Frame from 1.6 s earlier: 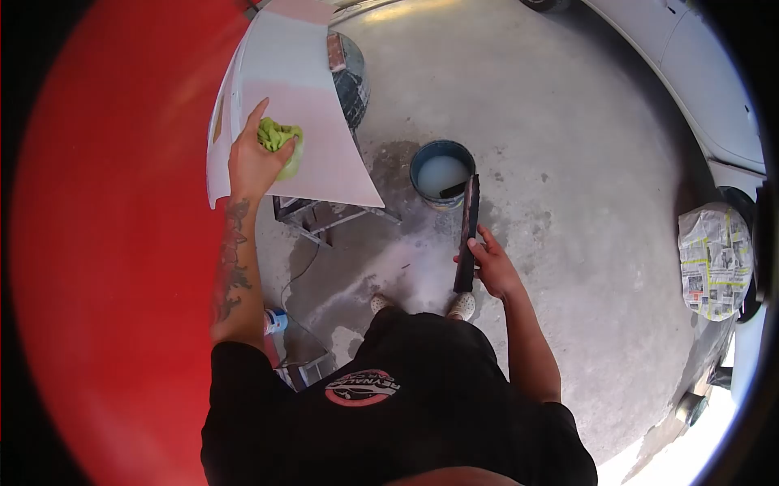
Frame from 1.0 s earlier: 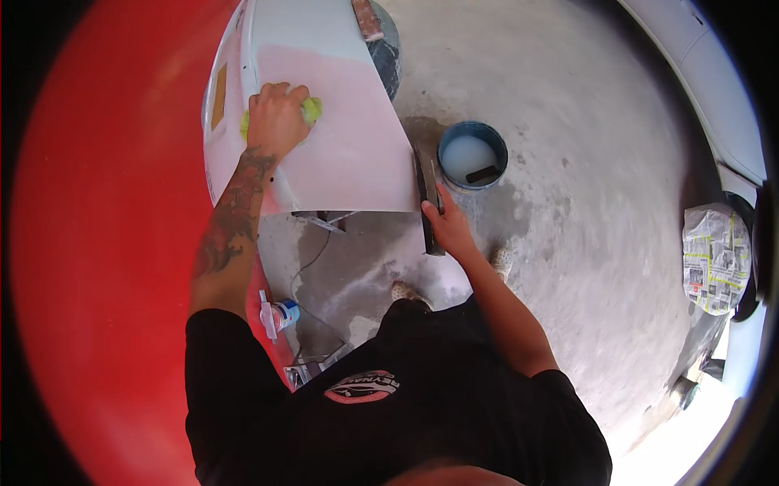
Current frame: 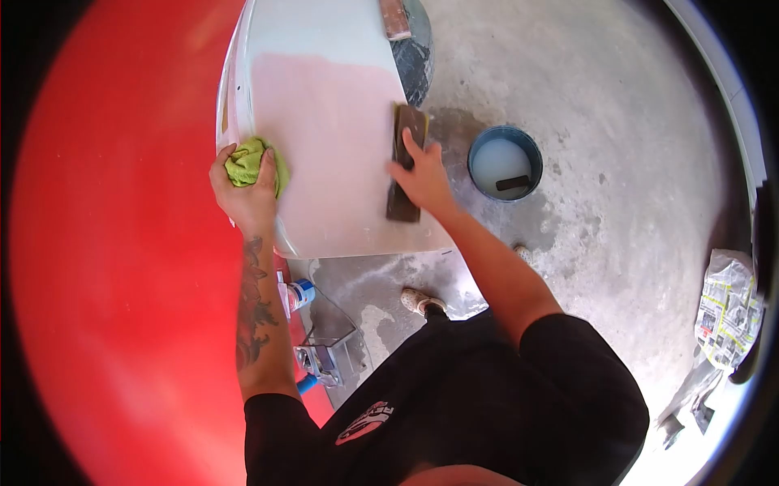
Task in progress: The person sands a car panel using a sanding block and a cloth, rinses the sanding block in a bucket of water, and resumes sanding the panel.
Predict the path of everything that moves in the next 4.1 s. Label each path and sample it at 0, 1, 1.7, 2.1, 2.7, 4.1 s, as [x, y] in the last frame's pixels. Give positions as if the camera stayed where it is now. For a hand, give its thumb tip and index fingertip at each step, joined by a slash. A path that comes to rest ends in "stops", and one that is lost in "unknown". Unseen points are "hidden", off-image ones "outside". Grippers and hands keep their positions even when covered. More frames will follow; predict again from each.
long dark sanding block: [408, 163] [390, 194] [360, 173] [298, 97] [306, 123] [293, 150]
left hand: [268, 151]/[235, 147] [261, 151]/[234, 145] [256, 156]/[228, 149] [255, 157]/[227, 149] [242, 155]/[225, 151] [242, 155]/[224, 151]
right hand: [389, 166]/[407, 128] [370, 199]/[381, 151] [343, 182]/[351, 136] [281, 101]/[296, 63] [290, 134]/[299, 90] [282, 159]/[290, 118]

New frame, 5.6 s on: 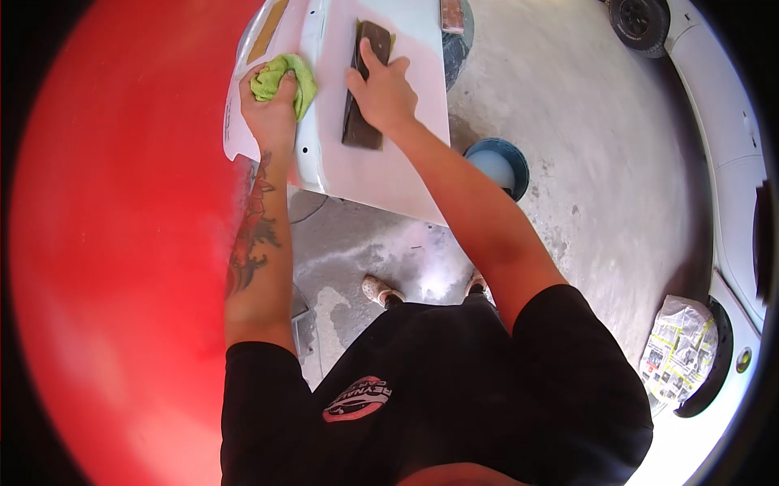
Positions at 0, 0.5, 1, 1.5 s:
long dark sanding block: [368, 85] [400, 87] [431, 117] [443, 158]
left hand: [293, 70]/[269, 65] [320, 83]/[262, 66] [317, 79]/[261, 70] [320, 77]/[265, 69]
right hand: [354, 86]/[373, 54] [390, 79]/[408, 61] [421, 106]/[440, 85] [431, 147]/[448, 122]

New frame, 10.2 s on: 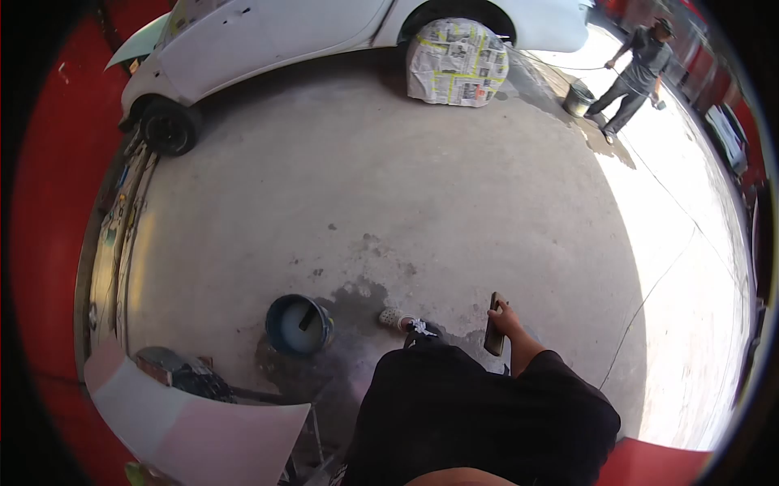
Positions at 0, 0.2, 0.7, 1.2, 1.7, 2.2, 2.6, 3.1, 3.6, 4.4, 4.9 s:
long dark sanding block: [495, 324] [486, 302] [288, 378] [245, 419] [229, 420] [229, 425] [259, 432] [251, 438] [242, 437] [184, 444] [177, 455]
green cloth: [138, 473] [166, 471] [190, 472] outside stops
left hand: [153, 472]/[142, 470] [169, 468]/[154, 467] [195, 477]/[179, 473] outside stops
right hand: [488, 311]/[499, 299] [475, 291]/[482, 280] [283, 385]/[262, 365] [232, 424]/[223, 404] [217, 425]/[207, 407] [217, 431]/[205, 411] [247, 439]/[229, 421] [237, 446]/[217, 430] [232, 445]/[213, 429] [179, 450]/[165, 433] [171, 462]/[157, 443]

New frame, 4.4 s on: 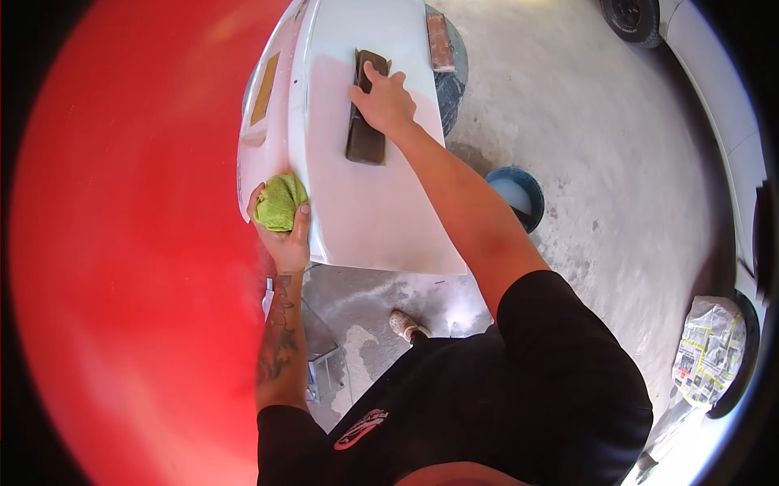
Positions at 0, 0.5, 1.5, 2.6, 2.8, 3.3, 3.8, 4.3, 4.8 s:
long dark sanding block: [369, 107] [345, 99] [336, 107] [341, 179] [371, 221] [360, 234] [372, 253] [371, 235] [376, 222]
right hand: [355, 101]/[373, 73] [330, 92]/[349, 62] [320, 99]/[340, 68] [324, 168]/[338, 137] [357, 214]/[366, 180] [348, 230]/[359, 193] [356, 243]/[369, 208] [353, 228]/[366, 190] [361, 212]/[376, 175]

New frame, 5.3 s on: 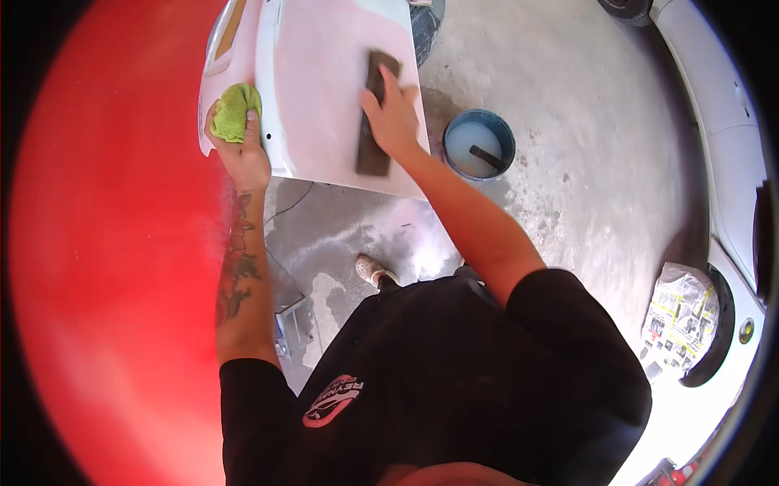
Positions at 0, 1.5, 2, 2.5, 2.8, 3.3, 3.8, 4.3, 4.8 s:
long dark sanding block: [379, 113] [391, 75] [388, 82] [387, 96] [388, 128] [360, 100] [342, 81] [322, 55] [304, 35]
right hand: [368, 102]/[389, 74] [381, 65]/[396, 49] [378, 70]/[397, 51] [374, 79]/[396, 61] [371, 116]/[393, 91] [343, 91]/[369, 63] [328, 75]/[354, 47] [308, 44]/[338, 20] [294, 23]/[324, 0]

